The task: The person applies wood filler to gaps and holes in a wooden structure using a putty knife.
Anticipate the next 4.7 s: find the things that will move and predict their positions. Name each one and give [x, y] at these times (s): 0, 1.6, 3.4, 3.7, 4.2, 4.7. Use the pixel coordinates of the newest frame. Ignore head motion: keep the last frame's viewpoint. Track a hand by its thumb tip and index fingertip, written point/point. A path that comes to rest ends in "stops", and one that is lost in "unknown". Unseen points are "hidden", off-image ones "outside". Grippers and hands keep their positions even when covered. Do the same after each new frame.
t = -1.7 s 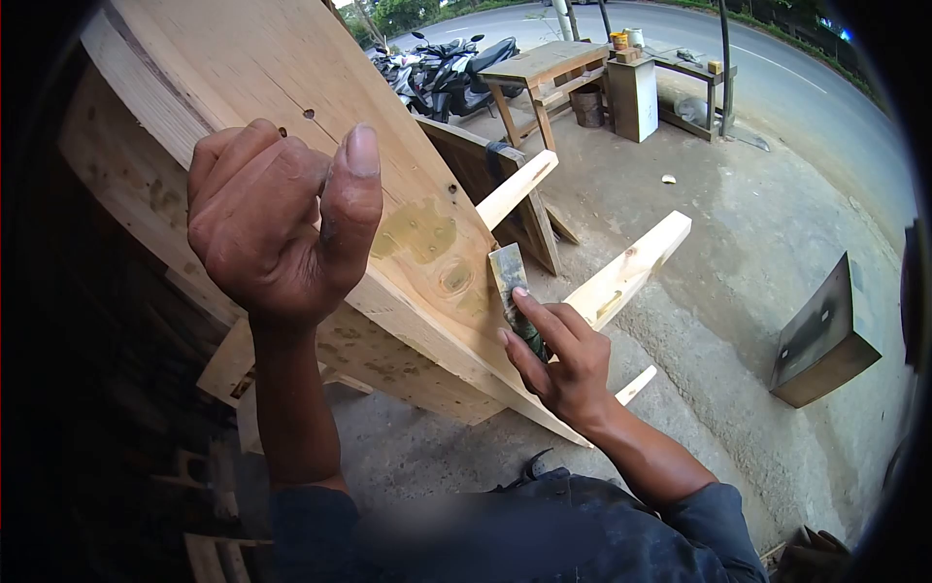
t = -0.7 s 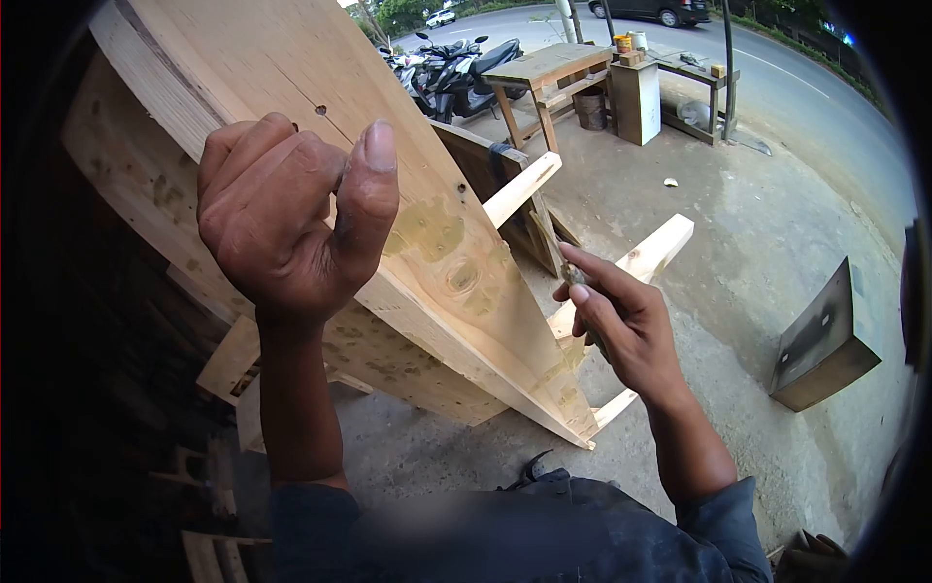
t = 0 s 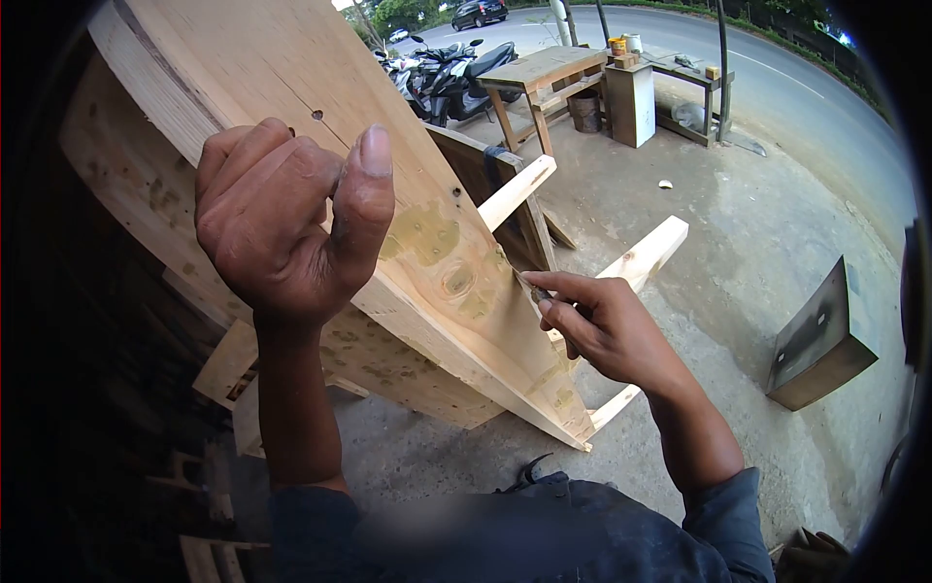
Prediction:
putty knife with dark green handle: [537, 294] [530, 315] [536, 329] [523, 316] [518, 312] [500, 305]
right hand: [547, 304]/[532, 280] [517, 354]/[533, 301] [527, 356]/[541, 315] [524, 347]/[527, 303] [514, 344]/[516, 297] [500, 341]/[497, 296]

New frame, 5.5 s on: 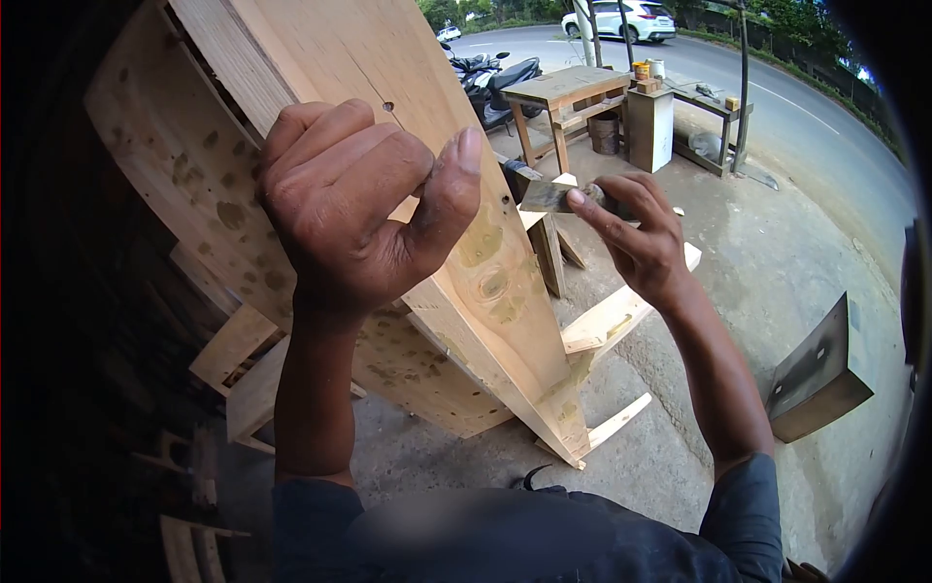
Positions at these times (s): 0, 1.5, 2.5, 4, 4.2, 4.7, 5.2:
putty knife with dark green handle: [578, 200] [553, 223] [577, 492] hidden outside outside [576, 444]
left hand: [463, 138]/[410, 198] [479, 145]/[415, 199] [491, 212]/[429, 184] [472, 246]/[412, 206] [495, 232]/[440, 183] [510, 253]/[444, 179] [523, 213]/[418, 182]
right hand: [592, 229]/[561, 207] [590, 267]/[553, 223] [564, 498]/[592, 484] outside outside outside [571, 472]/[583, 434]

